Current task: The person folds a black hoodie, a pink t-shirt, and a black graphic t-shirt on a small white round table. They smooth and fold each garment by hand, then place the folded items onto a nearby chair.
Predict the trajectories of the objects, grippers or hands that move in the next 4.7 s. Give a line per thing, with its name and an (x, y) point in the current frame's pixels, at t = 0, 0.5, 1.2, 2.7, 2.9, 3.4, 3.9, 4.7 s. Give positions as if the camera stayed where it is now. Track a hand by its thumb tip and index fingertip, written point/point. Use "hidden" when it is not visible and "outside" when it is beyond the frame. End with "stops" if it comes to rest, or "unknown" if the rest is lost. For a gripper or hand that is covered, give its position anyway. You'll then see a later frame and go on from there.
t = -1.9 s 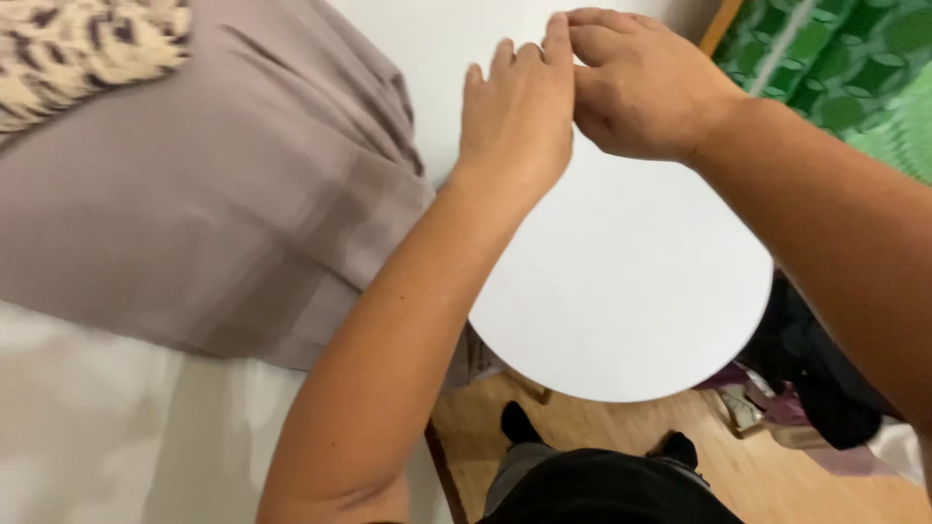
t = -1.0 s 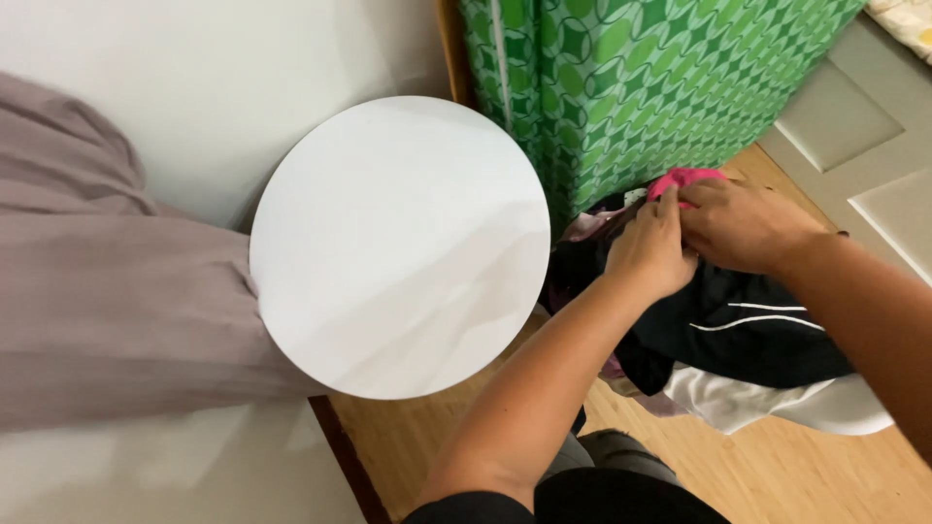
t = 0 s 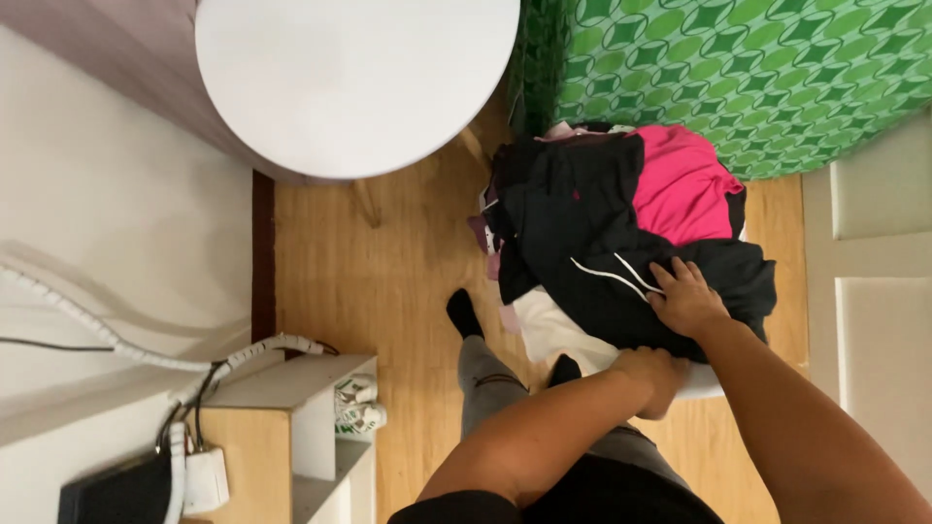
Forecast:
black hoodie with white drawstrings: (612, 255) (569, 245) (461, 251) (146, 246) (146, 246) (146, 246) (146, 246) (95, 200)
white plastic chair: (692, 381) (622, 392) (340, 348) (206, 335) (151, 337) (9, 281) outside outside
pile of clothes with pink t-shirt: (681, 189) (664, 211) (545, 302) (435, 342) (404, 339) (319, 288) (295, 262) (177, 251)
left hand: (660, 401)/(677, 372) (575, 380)/(580, 377) (324, 302)/(335, 297) (229, 369)/(220, 369) (172, 377)/(164, 377) (2, 332)/outside outside (68, 261)/(30, 251)
right hand: (650, 299)/(654, 264) (601, 318)/(608, 284) (435, 339)/(446, 296) (216, 297)/(199, 278) (154, 302)/(132, 286) outside outside outside

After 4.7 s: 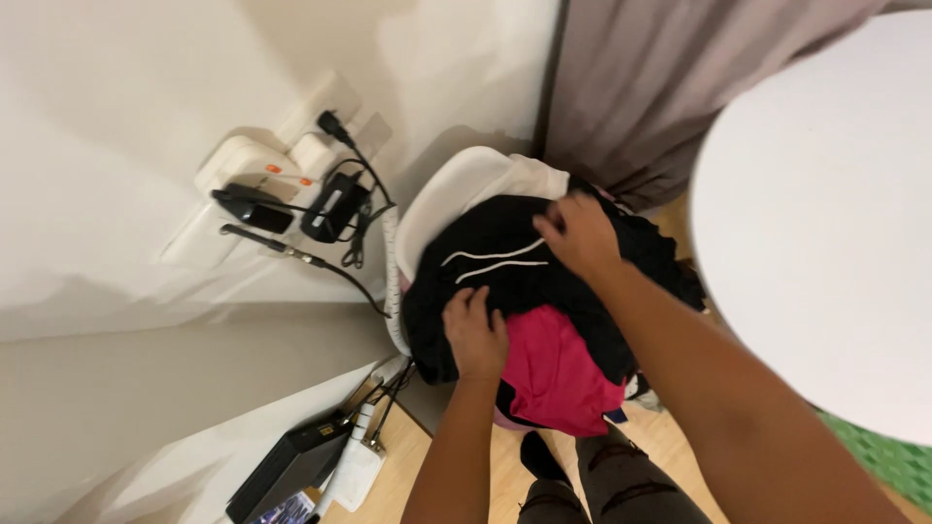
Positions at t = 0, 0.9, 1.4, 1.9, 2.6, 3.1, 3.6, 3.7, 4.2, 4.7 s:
black hoodie with white drawstrings: (517, 262) (528, 332) (838, 323) outside (902, 273) (855, 294) (855, 300) (857, 302) (835, 303) (865, 301)
left hand: (496, 314)/(482, 288) (607, 373)/(561, 336) (630, 339)/(605, 314) (824, 330)/(787, 313) (771, 327)/(735, 316) (754, 300)/(725, 297) (683, 159)/(686, 156) (678, 150)/(683, 141) (786, 259)/(776, 227) (752, 378)/(757, 363)
right hand: (537, 225)/(554, 218) (661, 404)/(665, 401) outside unknown

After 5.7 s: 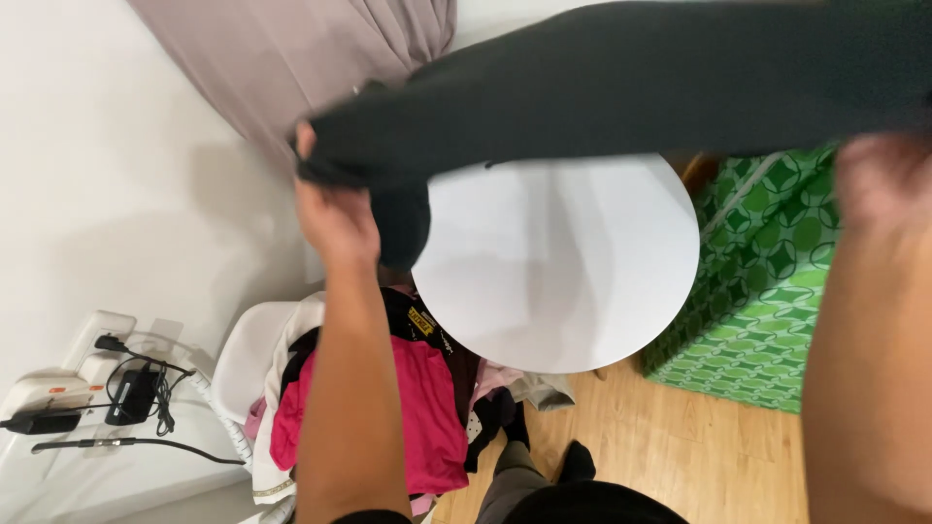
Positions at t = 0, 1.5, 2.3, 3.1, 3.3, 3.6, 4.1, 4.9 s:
black hoodie with white drawstrings: (582, 87) (551, 275) (537, 277) (553, 302) (560, 304) (552, 288) (557, 300) (536, 276)
left hand: (309, 165)/(312, 131) (389, 305)/(409, 291) (361, 298)/(346, 294) (477, 246)/(467, 254) (507, 241)/(488, 259) (480, 193)/(475, 187) (496, 225)/(482, 236) (484, 251)/(471, 225)
right hand: (916, 121)/(899, 92) (487, 308)/(498, 265) (487, 324)/(488, 290) (588, 275)/(609, 244) (589, 273)/(612, 244) (588, 269)/(613, 242) (591, 252)/(608, 235) (567, 256)/(579, 229)

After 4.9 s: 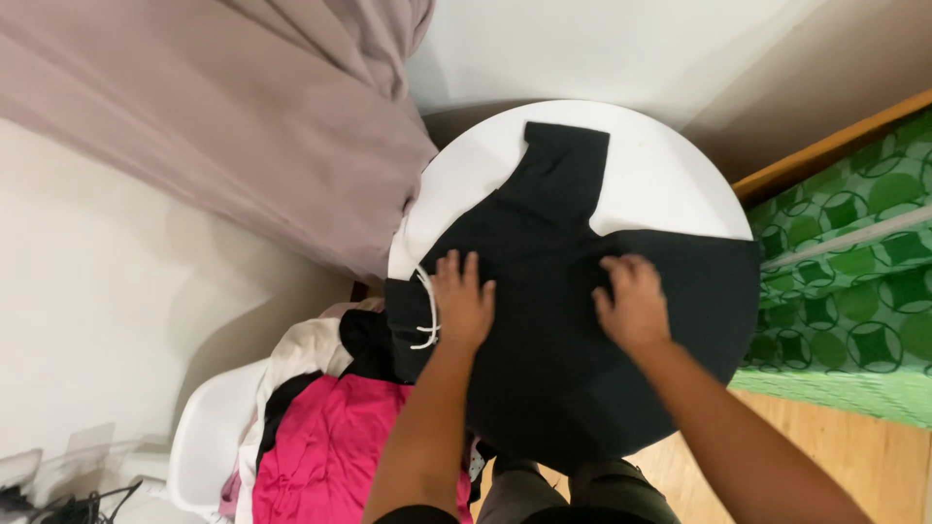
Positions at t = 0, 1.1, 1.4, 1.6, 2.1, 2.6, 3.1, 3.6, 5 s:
black hoodie with white drawstrings: (561, 320) (548, 318) (548, 317) (553, 322) (543, 326) (563, 169) (631, 149) (604, 246) (577, 232)
left hand: (491, 283)/(472, 251) (462, 279)/(464, 263) (456, 278)/(456, 277) (453, 277)/(452, 275) (397, 259)/(396, 254) (340, 75)/(343, 79) (427, 230)/(431, 216) (474, 317)/(466, 314) (673, 322)/(679, 318)
right hand: (600, 294)/(613, 256) (604, 313)/(607, 293) (608, 303)/(609, 296) (615, 304)/(618, 299) (642, 315)/(648, 313) (921, 71)/(919, 80) (814, 245)/(807, 242) (704, 356)/(706, 343) (740, 306)/(702, 280)

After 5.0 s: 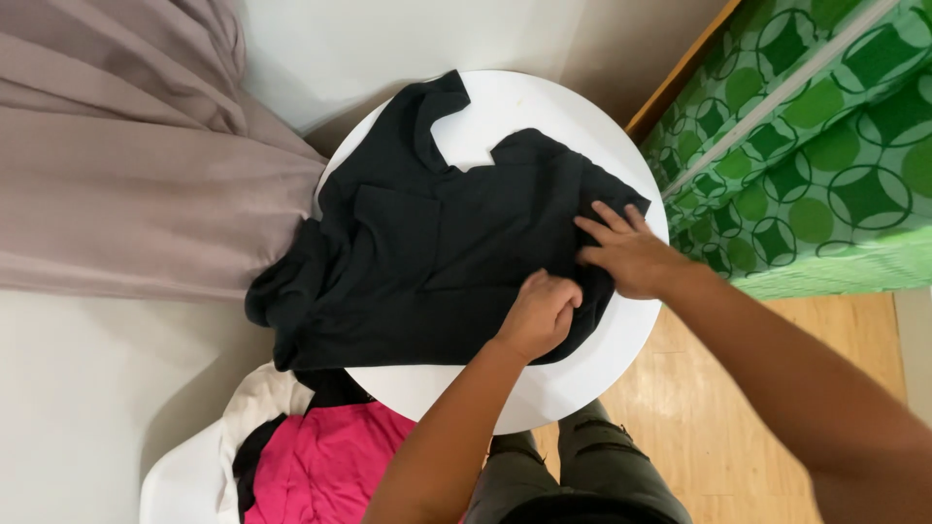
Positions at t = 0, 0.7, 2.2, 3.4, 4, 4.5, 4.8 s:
black hoodie with white drawstrings: (451, 247) (482, 255) (475, 224) (472, 250) (474, 254) (467, 269) (443, 274)
left hand: (567, 302)/(572, 297) (556, 302)/(539, 304) (482, 274)/(467, 239) (545, 351)/(533, 317) (534, 333)/(529, 327) (505, 350)/(504, 340) (378, 353)/(365, 341)
right hand: (620, 268)/(581, 254) (688, 285)/(683, 270) (656, 214)/(672, 214) (674, 245)/(686, 249) (640, 265)/(628, 260) (652, 290)/(699, 269) (474, 348)/(485, 302)

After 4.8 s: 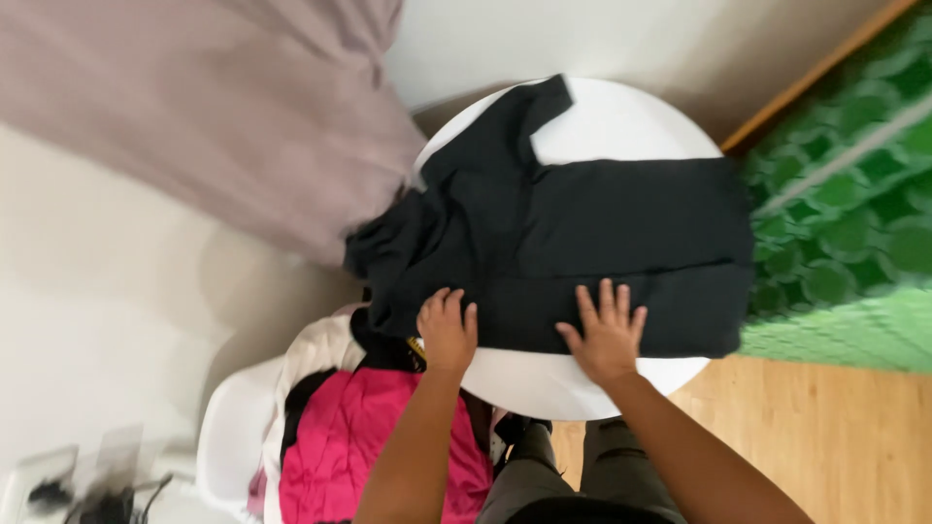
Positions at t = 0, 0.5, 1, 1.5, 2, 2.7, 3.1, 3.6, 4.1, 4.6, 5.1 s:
black hoodie with white drawstrings: (553, 247) (553, 268) (534, 266) (539, 258) (535, 261) (546, 248) (535, 248) (539, 249) (538, 251) (535, 263) (534, 256)
left hand: (474, 308)/(464, 293) (437, 278)/(418, 262) (368, 332)/(355, 333) (511, 324)/(496, 300) (446, 246)/(438, 247) (451, 261)/(469, 280) (453, 278)/(458, 279) (451, 276)/(444, 261) (458, 296)/(453, 291) (475, 344)/(468, 339) (472, 337)/(456, 338)
right hand: (564, 327)/(585, 285) (634, 318)/(644, 281) (571, 249)/(589, 208) (601, 235)/(612, 196) (504, 226)/(521, 214) (543, 247)/(551, 265) (530, 272)/(534, 271) (522, 262)/(526, 257) (528, 276)/(527, 270) (528, 299)/(537, 305) (539, 306)/(540, 306)

